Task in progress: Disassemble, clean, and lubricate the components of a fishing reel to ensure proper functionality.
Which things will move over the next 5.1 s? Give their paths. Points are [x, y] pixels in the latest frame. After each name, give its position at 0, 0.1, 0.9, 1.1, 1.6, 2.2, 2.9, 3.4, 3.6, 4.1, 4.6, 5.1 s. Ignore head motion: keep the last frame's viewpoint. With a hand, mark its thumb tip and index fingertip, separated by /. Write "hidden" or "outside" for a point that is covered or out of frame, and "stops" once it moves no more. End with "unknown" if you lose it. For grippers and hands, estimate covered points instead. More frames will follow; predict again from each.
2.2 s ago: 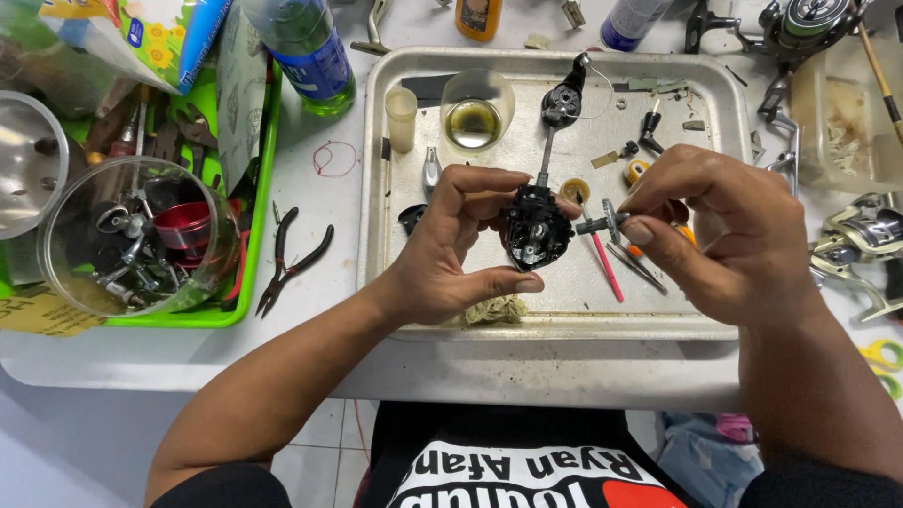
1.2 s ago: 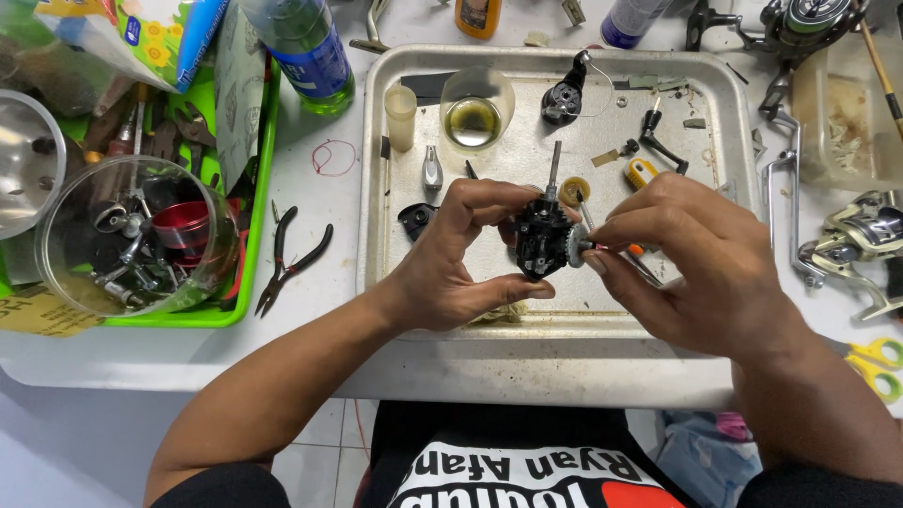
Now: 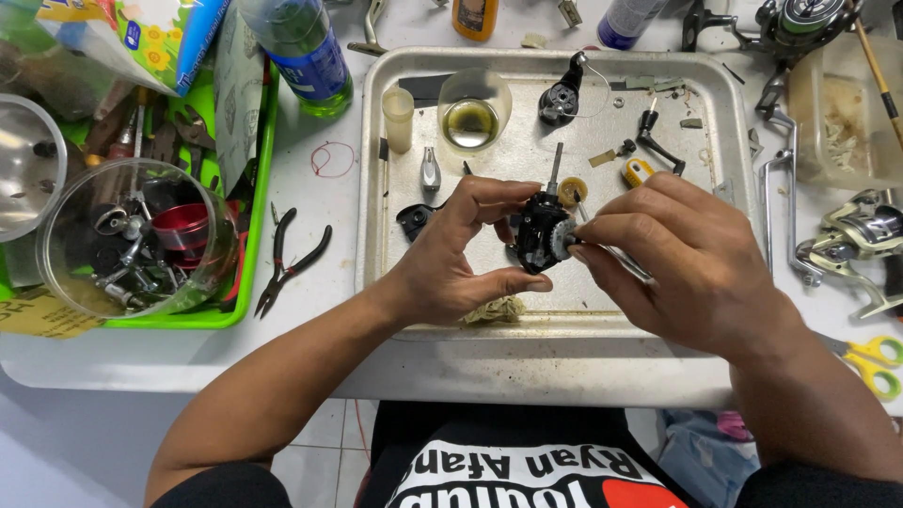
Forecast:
black fishing reel body with shaft: [539, 233] [538, 233] [535, 225] [536, 224] [542, 229] [540, 231] [509, 214] stops
silver drive gear with axle: [563, 238] [562, 238] [559, 231] [559, 229] [563, 235] [552, 238] [505, 222] stops
left hand: [543, 288]/[533, 191] [542, 286]/[532, 189] [541, 282]/[528, 185] [544, 277]/[528, 184] [546, 283]/[539, 189] [545, 283]/[540, 190] [512, 229]/[541, 189] stops
right hand: [576, 245]/[589, 235] [574, 245]/[588, 234] [573, 235]/[586, 227] [571, 232]/[585, 223] [580, 236]/[589, 234] [558, 239]/[568, 232] [553, 219]/[562, 195] [555, 222]/[560, 219] [553, 228]/[559, 220] [556, 230]/[562, 221] [548, 230]/[560, 222] [548, 231]/[561, 221]

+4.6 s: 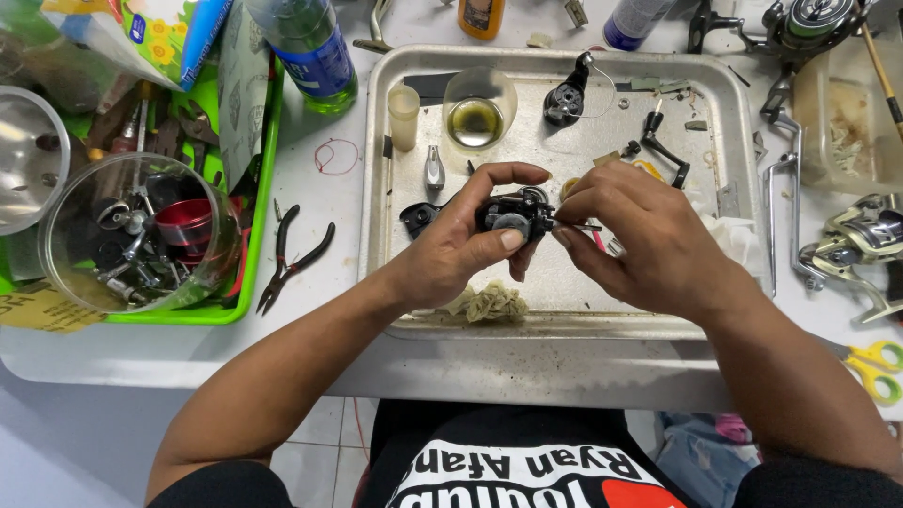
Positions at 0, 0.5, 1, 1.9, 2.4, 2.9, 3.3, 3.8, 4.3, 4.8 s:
silver drive gear with axle: [511, 227] [510, 227] [511, 226] [512, 227] [514, 225] [531, 226] [521, 228] [516, 227] stops
left hand: [519, 236]/[543, 180] [519, 233]/[543, 182] [519, 233]/[542, 180] [520, 233]/[542, 179] [520, 230]/[543, 182] [505, 213]/[550, 155] [513, 238]/[555, 159] [521, 235]/[556, 173] stops
right hand: [554, 231]/[567, 223] [554, 232]/[568, 222] [559, 227]/[563, 221] [555, 227]/[567, 217] [561, 220]/[573, 209] [571, 210]/[576, 194] [568, 219]/[571, 211] [560, 227]/[568, 220] [558, 224]/[568, 226] [558, 232]/[569, 222]

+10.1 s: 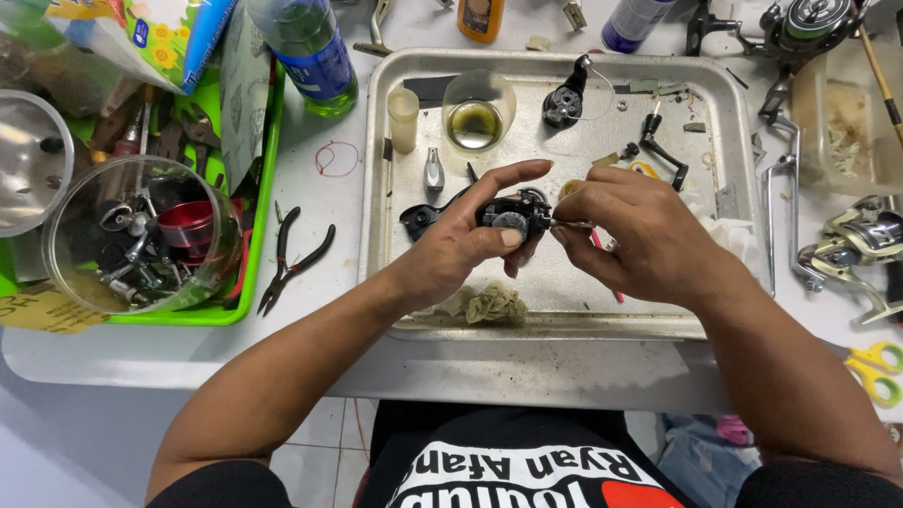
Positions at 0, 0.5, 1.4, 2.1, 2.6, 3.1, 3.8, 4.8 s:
black fishing reel body with shaft: [514, 219] [514, 219] [519, 226] [515, 222] [514, 219] [515, 220] [516, 220] [546, 226]
silver drive gear with axle: [509, 227] [509, 227] [516, 235] [512, 232] [511, 229] [512, 230] [513, 230] [553, 226]
left hand: [519, 236]/[547, 167] [518, 236]/[547, 166] [529, 249]/[546, 162] [526, 246]/[539, 154] [524, 242]/[537, 152] [522, 242]/[538, 153] [523, 243]/[538, 158] [536, 261]/[561, 166]
right hand: [553, 226]/[567, 224] [550, 230]/[565, 227] [561, 232]/[576, 242] [556, 230]/[566, 226] [554, 227]/[567, 221] [553, 231]/[565, 220] [556, 228]/[575, 237] [586, 217]/[575, 209]

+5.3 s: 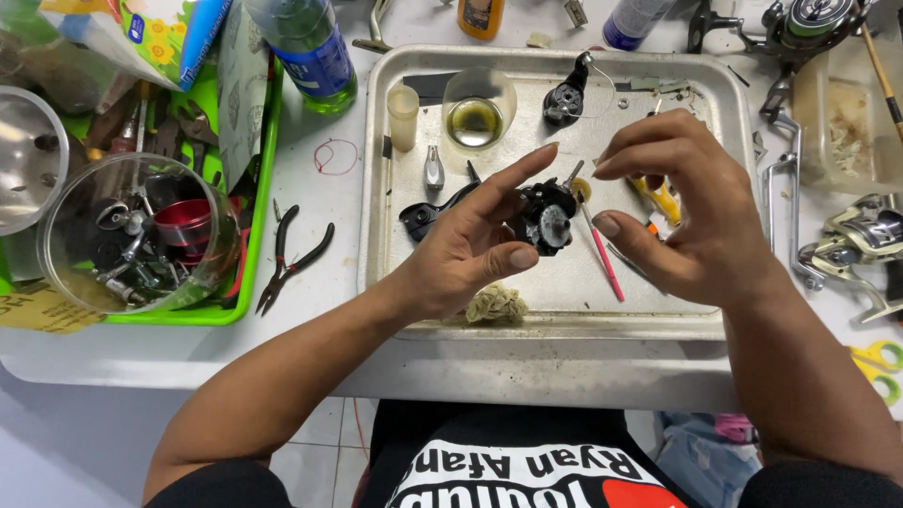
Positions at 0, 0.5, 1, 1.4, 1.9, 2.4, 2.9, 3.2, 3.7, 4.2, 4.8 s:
black fishing reel body with shaft: [543, 217] [545, 225] [542, 218] [546, 237] [543, 242] [542, 237] [541, 241] [543, 241] [546, 236] stops
silver drive gear with axle: [555, 226] [560, 232] [589, 222] [616, 231] [600, 232] [593, 233] [595, 253] [584, 248] [571, 241] stops
left hand: [536, 253]/[551, 152] [557, 279]/[552, 161] [542, 271]/[542, 151] [545, 290]/[548, 150] [550, 297]/[545, 155] [549, 298]/[542, 155] [548, 299]/[544, 156] [545, 299]/[541, 162] [552, 292]/[549, 159] [551, 285]/[547, 155] [553, 284]/[549, 160]
right hand: [600, 214]/[609, 174] [570, 235]/[583, 216] [602, 224]/[612, 217] [636, 231]/[637, 218] [618, 235]/[617, 223] [609, 237]/[609, 229] [609, 252]/[617, 240] [594, 251]/[606, 236] [585, 246]/[596, 235] stops

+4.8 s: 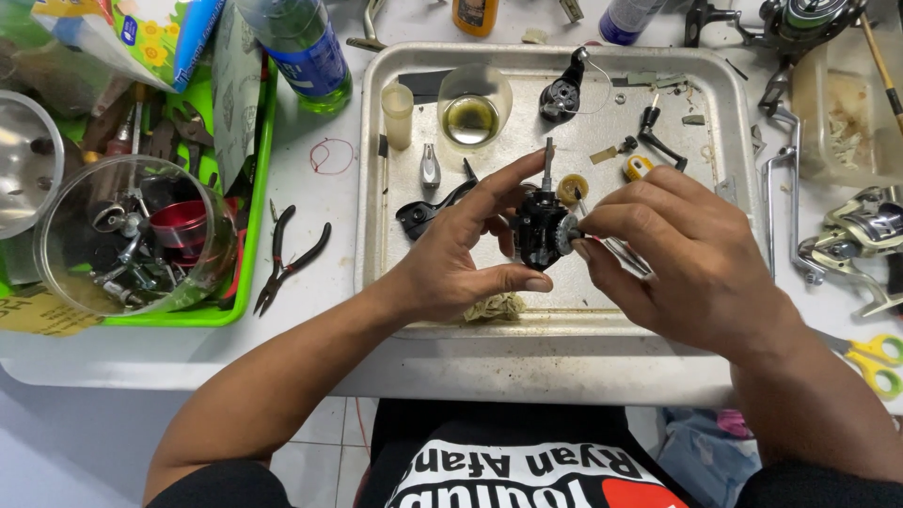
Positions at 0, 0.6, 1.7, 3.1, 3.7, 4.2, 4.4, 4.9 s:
black fishing reel body with shaft: [540, 230] [540, 231] [537, 229] [510, 229] stops
silver drive gear with axle: [566, 234] [556, 235] [551, 235] [506, 238] stops
left hand: [548, 282]/[542, 157] [549, 286]/[545, 161] [549, 287]/[543, 160] [517, 247]/[545, 181] [519, 253]/[548, 181] [519, 252]/[547, 175] stops
right hand: [578, 240]/[590, 228] [568, 241]/[573, 229] [562, 242]/[569, 231] [550, 237]/[559, 226] [555, 238]/[563, 240] [556, 243]/[563, 229] [556, 235]/[563, 238] [555, 240]/[557, 230]

